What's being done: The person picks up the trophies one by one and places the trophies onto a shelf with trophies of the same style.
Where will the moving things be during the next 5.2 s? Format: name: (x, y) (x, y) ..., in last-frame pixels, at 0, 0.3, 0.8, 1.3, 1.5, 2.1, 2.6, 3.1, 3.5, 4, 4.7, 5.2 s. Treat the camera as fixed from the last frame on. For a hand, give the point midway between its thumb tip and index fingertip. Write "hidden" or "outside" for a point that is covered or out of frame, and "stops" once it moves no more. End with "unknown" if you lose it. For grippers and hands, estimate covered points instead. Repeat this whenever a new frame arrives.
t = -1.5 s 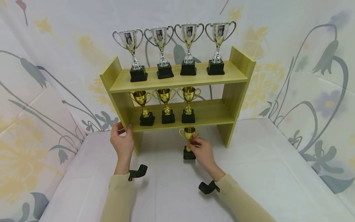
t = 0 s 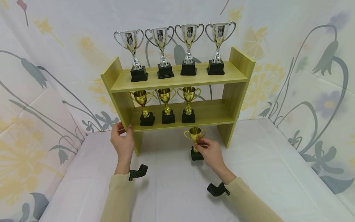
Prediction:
small gold trophy with black base: (196, 144) (199, 143) (203, 140) (204, 138) (205, 138) (212, 133) (214, 131) (214, 128) (216, 124) (219, 119) (217, 114) (218, 111)
right hand: (196, 144) (199, 143) (202, 141) (204, 138) (204, 138) (211, 133) (214, 131) (215, 127) (217, 123) (219, 118) (218, 113) (219, 109)

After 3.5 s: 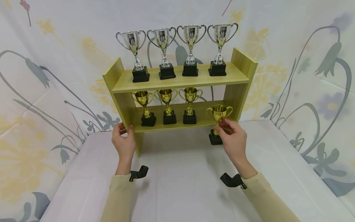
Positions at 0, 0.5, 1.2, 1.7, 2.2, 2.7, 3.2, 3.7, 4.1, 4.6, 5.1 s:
small gold trophy with black base: (217, 125) (220, 120) (218, 115) (220, 112) (218, 109) (217, 107) (216, 106) stops
right hand: (219, 124) (221, 119) (219, 114) (220, 110) (218, 108) (218, 107) stops

